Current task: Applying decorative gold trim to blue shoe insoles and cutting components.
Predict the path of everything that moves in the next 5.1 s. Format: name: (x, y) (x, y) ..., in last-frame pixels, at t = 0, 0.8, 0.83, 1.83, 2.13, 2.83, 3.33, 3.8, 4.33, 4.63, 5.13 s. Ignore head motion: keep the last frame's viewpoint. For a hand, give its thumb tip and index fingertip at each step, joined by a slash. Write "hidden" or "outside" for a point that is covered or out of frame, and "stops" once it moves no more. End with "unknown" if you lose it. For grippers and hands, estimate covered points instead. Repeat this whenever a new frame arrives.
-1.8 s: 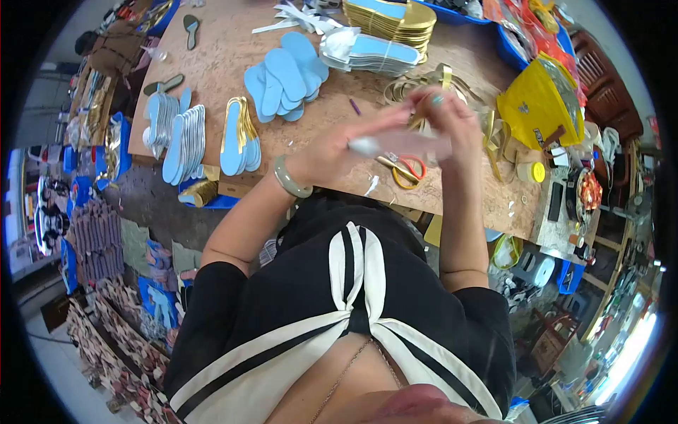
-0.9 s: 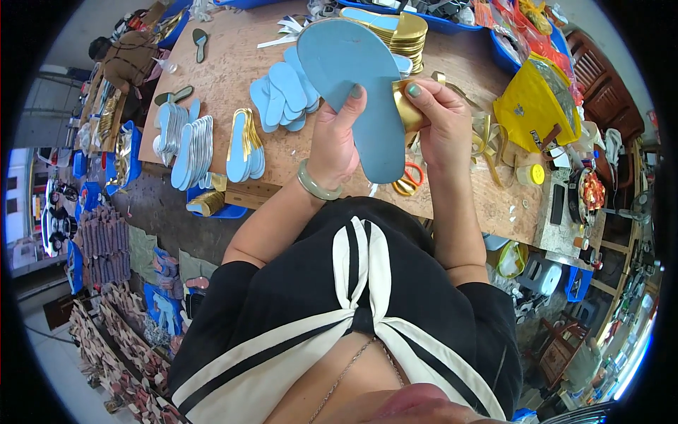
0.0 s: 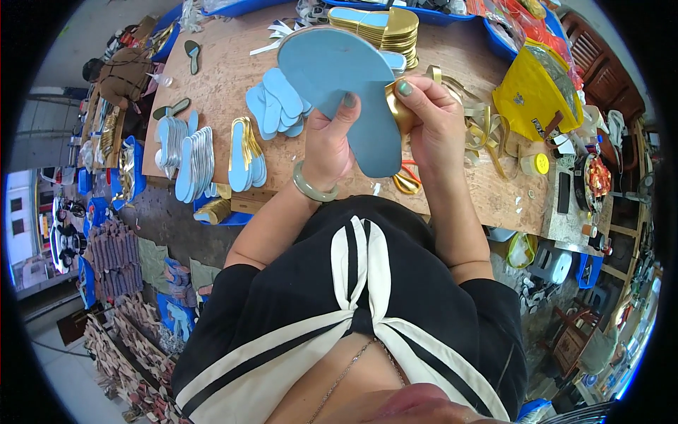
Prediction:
blue insole with reddish-brown underside: (350, 93) (320, 107) (319, 106) (322, 116) (331, 115) (258, 113) (277, 114) (310, 93) (279, 138) (285, 145) (288, 153)
long gold trim strip: (398, 106) (364, 101) (364, 100) (359, 126) (355, 137) (338, 133) (337, 126) (365, 110) (329, 156) (333, 183) (335, 193)
left hand: (348, 96)/(360, 83) (316, 92)/(342, 62) (314, 92)/(343, 63) (318, 96)/(338, 80) (337, 106)/(350, 98) (285, 105)/(302, 90) (330, 124)/(328, 112) (330, 154)/(326, 139) (274, 139)/(289, 122) (283, 156)/(291, 140) (286, 162)/(296, 147)
right hand: (403, 87)/(397, 83) (374, 110)/(369, 93) (377, 110)/(372, 95) (356, 125)/(353, 122) (348, 106)/(348, 114) (354, 141)/(348, 135) (348, 139)/(347, 139) (370, 115)/(370, 115) (351, 161)/(348, 156) (345, 188)/(343, 167) (334, 199)/(326, 160)

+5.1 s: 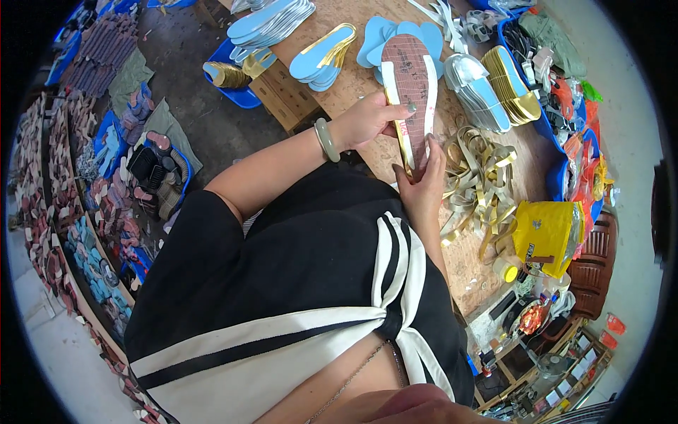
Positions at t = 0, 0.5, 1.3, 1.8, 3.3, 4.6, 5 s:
blue insole with reddish-brown underside: (410, 101) (399, 86) (362, 69) (407, 104) (432, 84) (431, 64) (410, 53)
long gold trim strip: (408, 164) (411, 162) (481, 169) (428, 136) (479, 97) (458, 107) (437, 80)
left hand: (410, 107)/(420, 104) (397, 60)/(419, 66) (377, 50)/(391, 57) (419, 106)/(429, 98) (439, 65)/(447, 69) (451, 64)/(465, 75) (423, 50)/(436, 60)
right hand: (398, 167)/(431, 137) (411, 166)/(402, 147) (488, 160)/(492, 143) (439, 124)/(433, 115) (477, 90)/(481, 94) (466, 101)/(466, 91) (444, 81)/(444, 72)

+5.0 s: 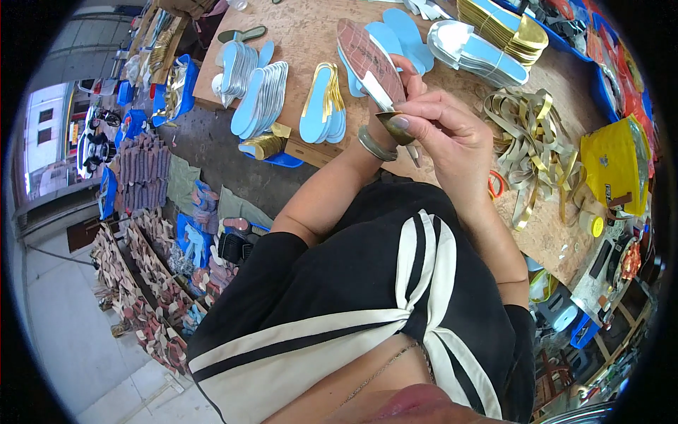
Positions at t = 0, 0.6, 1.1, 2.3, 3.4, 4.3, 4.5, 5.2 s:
blue insole with reddish-brown underside: (376, 81) (342, 93) (405, 85) (382, 83) (446, 101) (418, 52) (419, 51) (489, 91)
long gold trim strip: (396, 127) (364, 145) (445, 149) (438, 102) (465, 128) (474, 128) (473, 126) (503, 110)
left hand: (385, 69)/(405, 68) (356, 90)/(382, 60) (407, 97)/(389, 58) (373, 57)/(422, 45) (450, 80)/(466, 79) (447, 65)/(466, 63) (458, 68)/(472, 66) (470, 109)/(507, 92)
right hand: (404, 122)/(398, 113) (393, 146)/(392, 133) (446, 111)/(449, 96) (449, 110)/(440, 103) (462, 111)/(456, 106) (484, 140)/(480, 129) (480, 137)/(477, 128) (510, 127)/(514, 127)

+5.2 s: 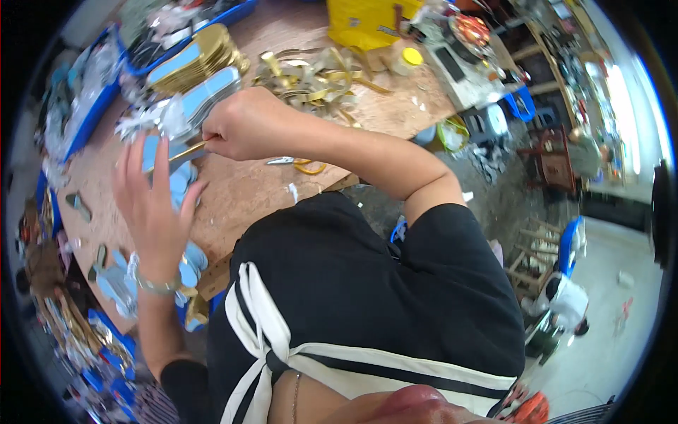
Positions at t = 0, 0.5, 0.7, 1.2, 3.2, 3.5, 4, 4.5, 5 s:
blue insole with reddish-brown underside: (175, 156) (187, 212) (193, 205) (165, 216) (164, 212) (179, 196) (176, 184) (196, 169) (204, 184)
long gold trim strip: (196, 147) (221, 93) (213, 104) (178, 165) (213, 167) (205, 166) (231, 161) (251, 119) (246, 153)
left hand: (181, 182)/(170, 148) (202, 165)/(206, 147) (194, 162)/(200, 145) (124, 200)/(131, 168) (157, 194)/(159, 178) (186, 186)/(184, 174) (200, 192)/(200, 167) (210, 184)/(213, 166) (215, 185)/(216, 173)
right hand: (212, 147)/(216, 140) (196, 89)/(184, 72) (191, 105)/(188, 86) (174, 177)/(164, 172) (209, 168)/(203, 165) (211, 177)/(217, 178) (215, 162)/(207, 165) (244, 99)/(242, 98) (312, 160)/(299, 148)

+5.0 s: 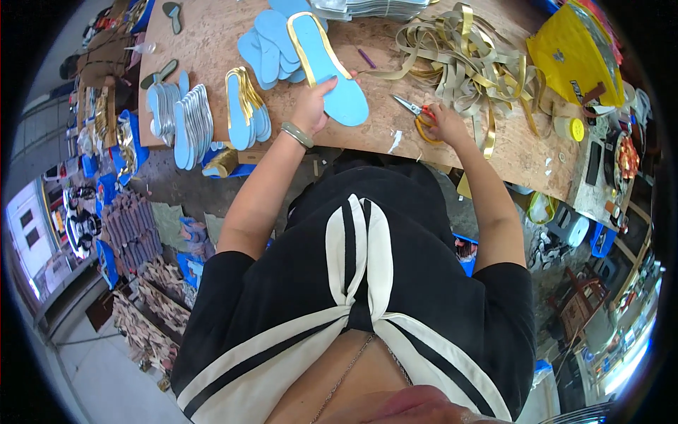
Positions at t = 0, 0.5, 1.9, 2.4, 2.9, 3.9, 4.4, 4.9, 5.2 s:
blue insole with reddish-brown underside: (326, 70) (349, 88) (303, 114) (261, 122) (251, 116) (214, 110) (222, 127) stops
long gold trim strip: (387, 74) (389, 63) (395, 74) (395, 74) (395, 74) (395, 74) (392, 101) (365, 75) (391, 11)
orange-handled scissors: (422, 117) (427, 136) (431, 131) stops
left hand: (338, 79)/(346, 69) (350, 93)/(350, 80) (329, 98)/(336, 91) (317, 95)/(281, 80) (311, 99)/(287, 74) (245, 102)/(239, 109) (290, 85)/(268, 70) (304, 56)/(286, 40) (284, 50)/(278, 35)
right hand: (432, 128)/(431, 108) (422, 157)/(423, 129) (353, 91)/(352, 94) (327, 71)/(322, 79) (305, 89)/(301, 87) (387, 95)/(385, 94) (397, 133)/(390, 129) (378, 89)/(381, 84) (423, 23)/(440, 22)

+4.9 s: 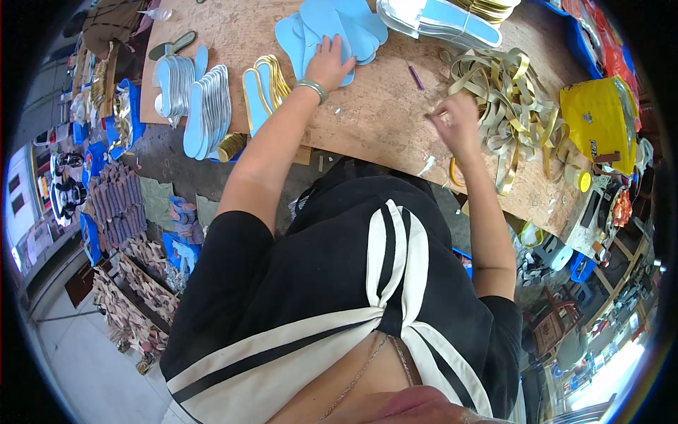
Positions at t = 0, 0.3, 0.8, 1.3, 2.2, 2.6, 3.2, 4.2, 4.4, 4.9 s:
long gold trim strip: (440, 114) (530, 107) (424, 104) (395, 106) (503, 107) (518, 190) (540, 236) (503, 186) (492, 186) (482, 225)
blue insole: (311, 48) (315, 45) (323, 39) (288, 6) (403, 117) (495, 235) (522, 272) (476, 254) (463, 266) (453, 316)
left hand: (353, 60)/(336, 37) (336, 48)/(329, 29) (310, 28)/(311, 18) (283, 13)/(284, 6) (393, 72)/(415, 48) (465, 140)/(468, 105) (490, 176)/(496, 138) (442, 139)/(479, 85) (428, 146)/(473, 80) (402, 175)/(466, 100)
right hand: (432, 120)/(438, 117) (531, 109)/(546, 118) (417, 100)/(411, 72) (358, 69)/(358, 68) (490, 84)/(482, 72) (513, 126)/(505, 112) (536, 163)/(531, 151) (489, 146)/(484, 121) (481, 146)/(478, 129) (473, 170)/(459, 158)

